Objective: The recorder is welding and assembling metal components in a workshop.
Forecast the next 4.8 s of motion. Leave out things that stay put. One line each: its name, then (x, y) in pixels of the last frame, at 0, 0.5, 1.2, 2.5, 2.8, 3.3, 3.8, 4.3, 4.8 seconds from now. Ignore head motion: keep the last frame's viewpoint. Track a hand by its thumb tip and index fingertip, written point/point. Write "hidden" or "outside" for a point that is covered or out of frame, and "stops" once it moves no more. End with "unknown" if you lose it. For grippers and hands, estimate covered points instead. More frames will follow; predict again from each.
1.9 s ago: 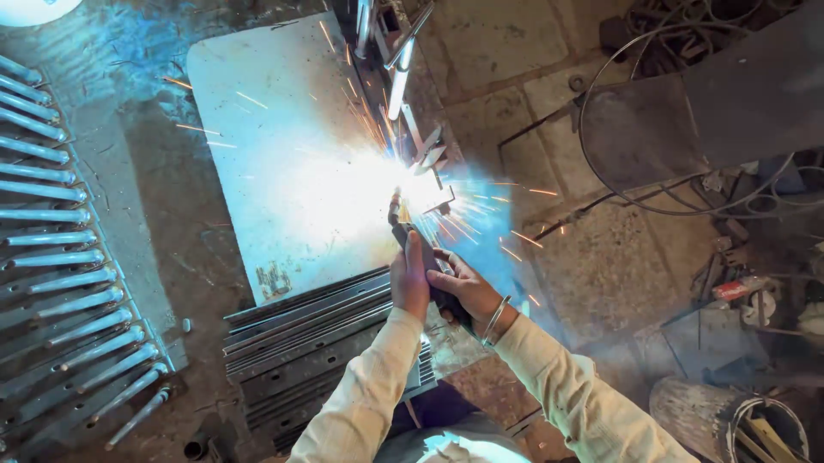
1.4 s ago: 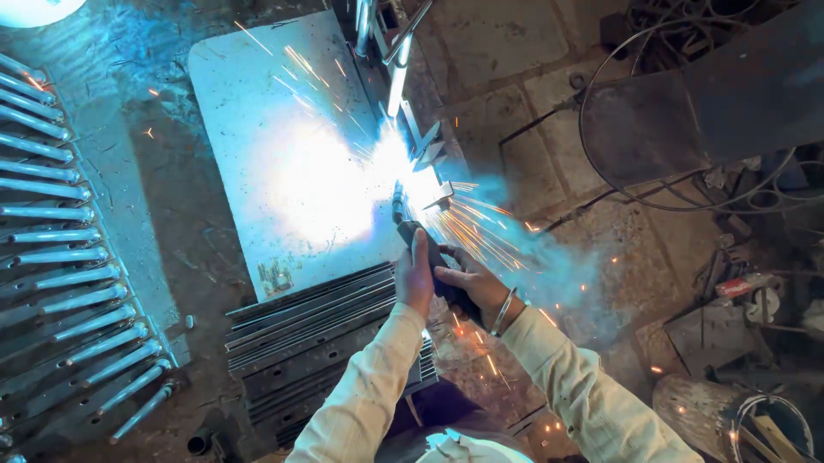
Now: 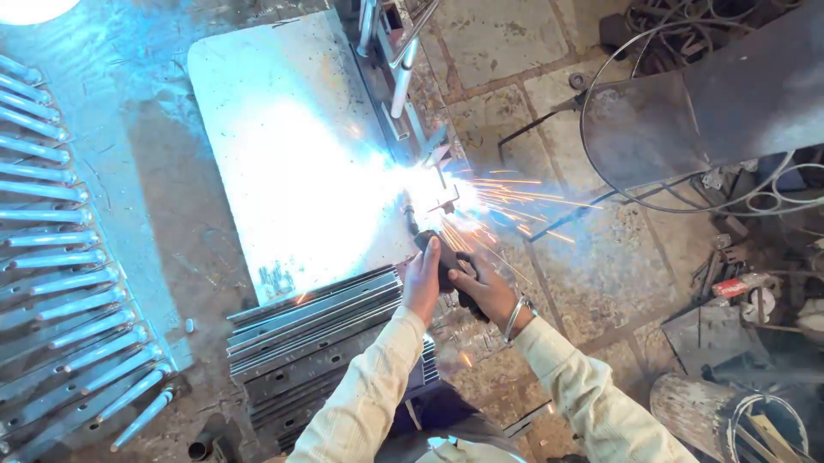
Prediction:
MIG welding torch with black handle and cable: (429, 244) (429, 242) (437, 243) (462, 287) (537, 289) (588, 225) (563, 184) (514, 178) (497, 173)
left hand: (431, 241)/(441, 246) (434, 240)/(449, 246) (443, 242)/(456, 259) (480, 296)/(484, 308) (550, 312)/(537, 316) (566, 292)/(559, 294) (557, 199)/(552, 200) (526, 177)/(527, 189) (507, 181)/(498, 186)
right hand: (453, 272)/(454, 256) (455, 271)/(455, 256) (462, 271)/(460, 257) (492, 326)/(489, 284) (545, 316)/(534, 289) (613, 241)/(591, 236) (589, 194)/(571, 192) (538, 181)/(524, 186) (521, 180)/(504, 167)

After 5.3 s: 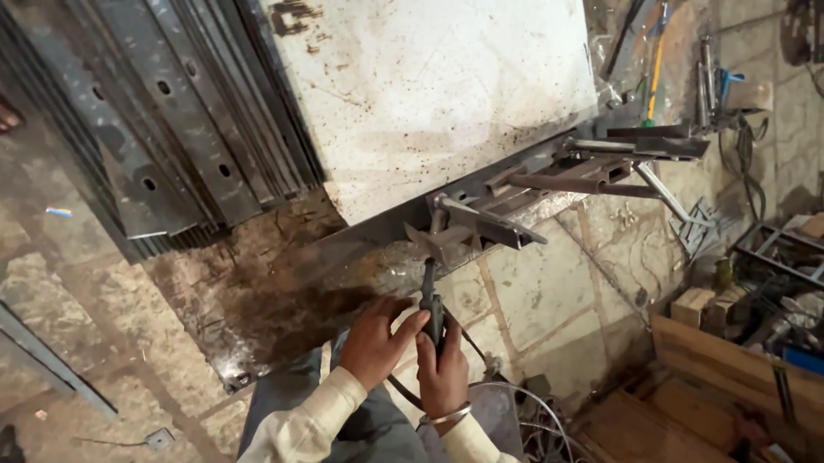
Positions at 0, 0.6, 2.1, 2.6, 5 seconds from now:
MIG welding torch with black handle and cable: (430, 306) (431, 303) (434, 304) (450, 310) outside
left hand: (422, 316)/(409, 305) (424, 317)/(418, 306) (428, 316)/(429, 305) (446, 317)/(437, 311) unknown
right hand: (425, 332)/(441, 314) (425, 332)/(438, 318) (425, 332)/(437, 316) (450, 331)/(453, 313) outside

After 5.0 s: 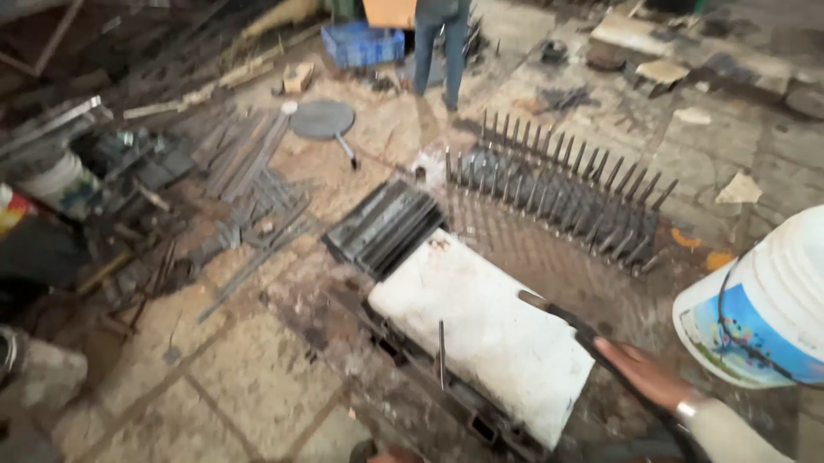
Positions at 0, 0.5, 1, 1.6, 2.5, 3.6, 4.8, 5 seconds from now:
MIG welding torch with black handle and cable: (586, 337) (521, 370) (490, 369) (469, 367) (469, 369) (461, 365) stops
right hand: (604, 344)/(600, 350) (533, 373)/(543, 384) (498, 377)/(510, 372) (479, 375)/(489, 361) (480, 382)/(479, 355) (473, 373)/(484, 363) stops

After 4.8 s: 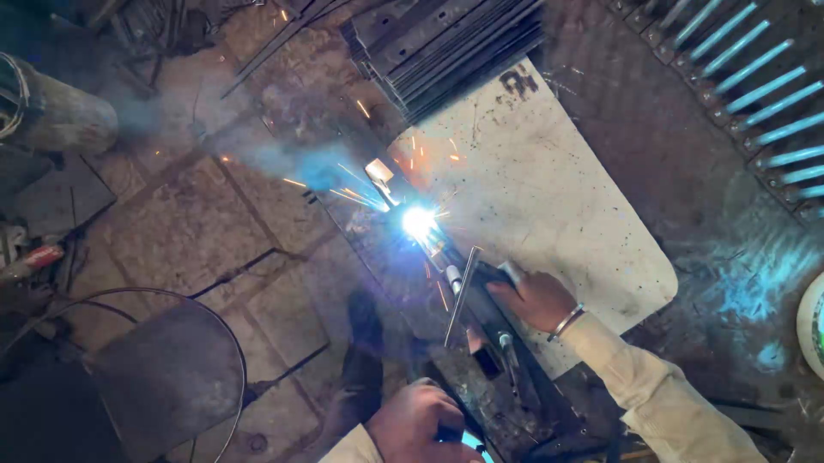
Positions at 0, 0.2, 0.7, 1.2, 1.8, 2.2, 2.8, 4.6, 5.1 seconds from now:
MIG welding torch with black handle and cable: (482, 270) (481, 270) (481, 270) (480, 267) (481, 265) (507, 253) (808, 247) hidden outside
left hand: outside/(453, 442) outside/(470, 441) outside/(458, 443) outside/(459, 442) outside/(456, 445) outside/(452, 445) (406, 362)/(386, 366) (349, 377)/(364, 369) unknown
right hand: (492, 289)/(506, 275) (493, 289)/(506, 274) (494, 287)/(511, 273) (496, 285)/(514, 268) (495, 281)/(511, 268) (513, 263)/(515, 266) (772, 294)/(771, 290) outside outside

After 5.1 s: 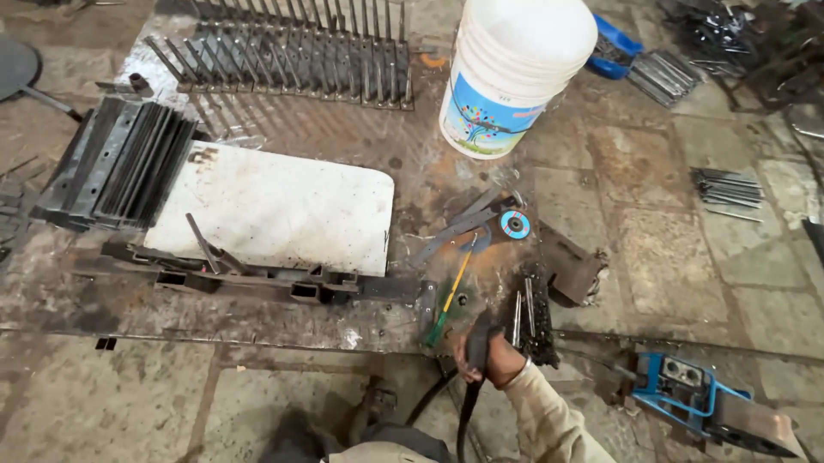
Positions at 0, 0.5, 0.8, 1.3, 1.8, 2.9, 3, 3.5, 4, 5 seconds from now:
MIG welding torch with black handle and cable: (479, 341) (471, 340) (427, 300) (314, 356) (286, 404) (220, 445) (214, 448) (217, 438) (221, 439) (180, 432)
long yellow screwdriver with green handle: (449, 298) (449, 298) (449, 298) (449, 298) (469, 283) (144, 429) (131, 434) outside (111, 405) (69, 415)
right hand: (500, 326)/(465, 359) (476, 335)/(460, 343) (429, 327)/(446, 309) (464, 285)/(465, 280) (462, 265)/(471, 274) (188, 442)/(132, 429) (172, 450)/(122, 432) outside/(20, 453) (148, 433)/(108, 415) (88, 433)/(93, 398)

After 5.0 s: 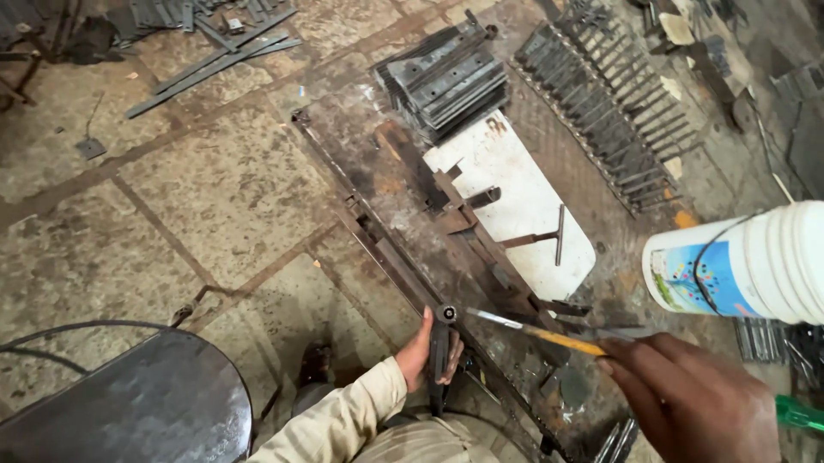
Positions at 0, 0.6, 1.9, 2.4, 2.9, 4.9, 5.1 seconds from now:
MIG welding torch with black handle and cable: (440, 342) (442, 340) hidden hidden (389, 313) (388, 332) (400, 354)
long yellow screwdriver with green handle: (650, 364) (660, 381) (588, 363) (610, 364) (525, 373) (596, 395) (647, 429)
right hand: (606, 368)/(613, 344) (611, 381)/(617, 364) (531, 330)/(542, 325) (548, 325)/(554, 321) (515, 344)/(514, 339) (589, 386)/(582, 358) (626, 424)/(621, 406)

